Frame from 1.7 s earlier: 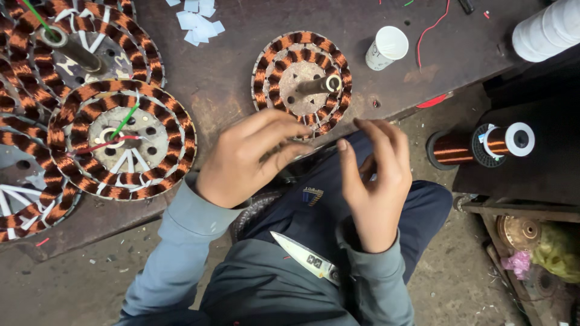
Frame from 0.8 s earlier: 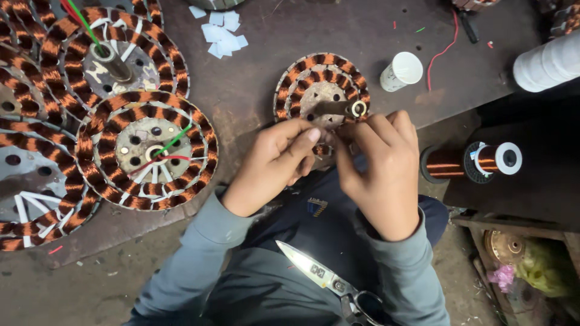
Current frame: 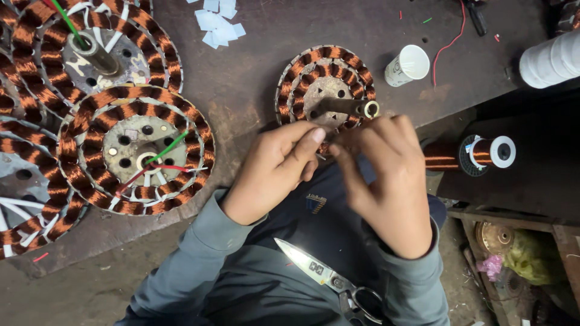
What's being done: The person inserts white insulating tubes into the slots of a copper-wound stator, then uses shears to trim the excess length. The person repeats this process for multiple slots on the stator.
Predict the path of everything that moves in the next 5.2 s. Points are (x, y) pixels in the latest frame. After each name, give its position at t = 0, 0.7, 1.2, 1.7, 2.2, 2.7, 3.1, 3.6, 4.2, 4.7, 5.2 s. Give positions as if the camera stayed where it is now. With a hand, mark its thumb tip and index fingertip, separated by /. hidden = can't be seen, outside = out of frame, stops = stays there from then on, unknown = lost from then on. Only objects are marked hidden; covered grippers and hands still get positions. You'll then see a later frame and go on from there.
copper-wound stator with metal shaft: (325, 96) (325, 96) (325, 96) (325, 96) (325, 96) (325, 96) (325, 96) (325, 96) (325, 96) (334, 104) (340, 95)
left hand: (320, 133)/(332, 143) (320, 135)/(337, 134) (328, 148)/(333, 147) (331, 150)/(327, 147) (333, 152)/(321, 149) (344, 12)/(328, 7) outside outside (411, 155)/(420, 121) (418, 139)/(407, 123) (413, 112)/(411, 88)
right hand: (337, 149)/(343, 140) (346, 156)/(349, 144) (350, 145)/(356, 137) (411, 174)/(416, 171) (359, 197)/(357, 201) (386, 196)/(378, 202) (387, 198)/(381, 202) (382, 194)/(373, 201) (380, 197)/(372, 208) (378, 196)/(370, 207) (374, 193)/(367, 200)

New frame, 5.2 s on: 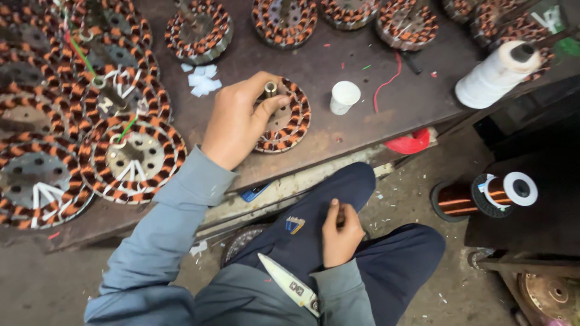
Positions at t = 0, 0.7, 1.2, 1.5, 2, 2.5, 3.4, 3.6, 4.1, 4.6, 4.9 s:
copper-wound stator with metal shaft: (274, 115) (375, 30) (411, 82) (403, 80) stops
copper-wound stator with metal shaft: (285, 17) (285, 17) (285, 17) (285, 17) (293, 25) (288, 103) (269, 137) (268, 140) (278, 140) stops
left hand: (286, 100)/(279, 86) (397, 3)/outside (443, 70)/(440, 56) (401, 30)/(403, 8) outside (292, 75)/(291, 58) (270, 157)/(244, 145) (272, 158)/(257, 154) (278, 203)/(278, 193) (278, 263)/(287, 252) (276, 260)/(284, 250)
right hand: (335, 201)/(334, 211) (335, 198)/(334, 211) (336, 196)/(336, 209) (337, 198)/(336, 211) (332, 200)/(332, 212) (328, 202)/(332, 215) (326, 205)/(329, 215) (325, 207)/(328, 216) (325, 208)/(328, 214) (328, 205)/(330, 213) (296, 212)/(286, 215)

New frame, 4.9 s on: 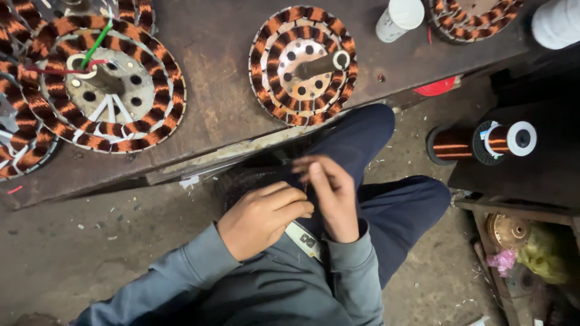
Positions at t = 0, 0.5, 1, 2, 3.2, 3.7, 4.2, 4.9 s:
large metal shears: (309, 244) (309, 244) (309, 244) (325, 259) (486, 115) (534, 87) (550, 114) (315, 268)
left hand: (296, 220)/(307, 211) (269, 173)/(293, 145) (292, 201)/(306, 184) (358, 102)/(360, 95) unknown
right hand: (318, 166)/(304, 168) (306, 202)/(296, 215) (323, 231)/(315, 245) (350, 309)/(356, 280) (469, 197)/(527, 163) (513, 176)/outside (519, 188)/outside (338, 312)/(344, 288)

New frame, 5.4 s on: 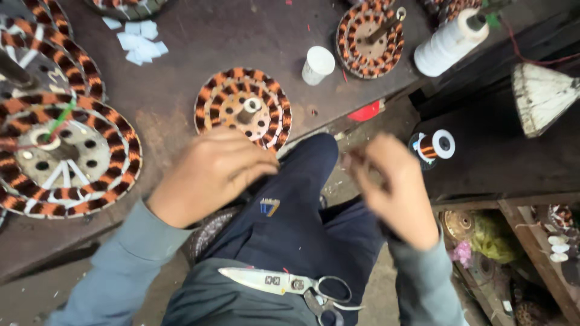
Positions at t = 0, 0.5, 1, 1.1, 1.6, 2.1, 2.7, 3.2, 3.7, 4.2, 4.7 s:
thin white insulating tube: hidden hidden hidden (329, 49) (367, 166) (353, 197) (355, 177) (347, 178) (323, 187) (293, 193) (279, 208)
left hand: (265, 171)/(267, 162) (267, 177)/(269, 169) (276, 192)/(278, 180) (276, 192)/(278, 181) (278, 193)/(277, 182) (279, 195)/(275, 185) (278, 195)/(274, 188) (278, 197)/(274, 188) (277, 192)/(271, 185) (279, 194)/(273, 179) (276, 215)/(277, 192)
right hand: (351, 166)/(356, 160) (323, 68)/(319, 58) (327, 58)/(329, 54) (334, 55)/(336, 52) (376, 168)/(378, 168) (363, 200)/(365, 200) (365, 177)/(365, 176) (357, 178)/(357, 176) (329, 189)/(338, 188) (296, 200)/(306, 195) (291, 231)/(305, 224)

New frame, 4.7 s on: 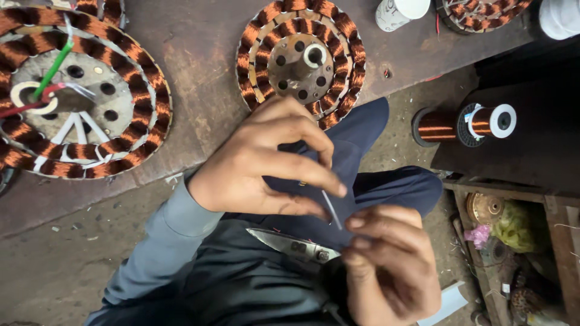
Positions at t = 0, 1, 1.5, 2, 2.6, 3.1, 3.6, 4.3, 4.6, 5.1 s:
thin white insulating tube: (333, 210) (304, 141) (292, 124) hidden hidden hidden hidden hidden hidden hidden
left hand: (326, 215)/(336, 191) (323, 187)/(327, 167) (303, 168)/(308, 145) (291, 131)/(278, 95) (272, 119)/(268, 95) (269, 114)/(269, 99) (278, 128)/(276, 105) (306, 145)/(312, 134) (313, 147)/(316, 126) (317, 146)/(318, 132)
right hand: (342, 244)/(365, 242) (336, 251)/(363, 250) (322, 206)/(337, 190) (308, 127)/(316, 117) (306, 124)/(301, 112) (308, 128)/(292, 109) (302, 131)/(300, 117) (299, 158)/(307, 155) stops

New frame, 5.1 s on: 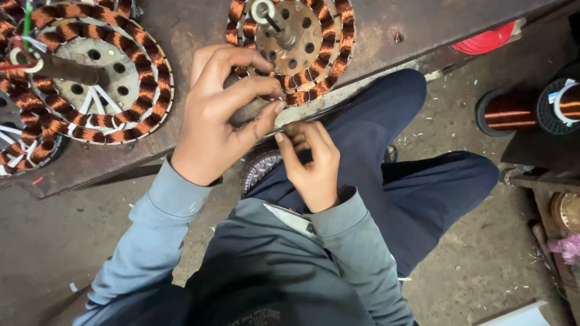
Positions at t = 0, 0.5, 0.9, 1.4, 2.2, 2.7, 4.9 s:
left hand: (278, 107)/(271, 91) (279, 106)/(275, 85) (272, 123)/(284, 94) (253, 104)/(268, 82) (258, 110)/(275, 89) (258, 111)/(271, 93) unknown
right hand: (280, 134)/(287, 128) (277, 137)/(283, 129) (273, 137)/(282, 133) (271, 140)/(281, 135) (270, 143)/(280, 135) (269, 144)/(279, 134) (343, 103)/(337, 110)

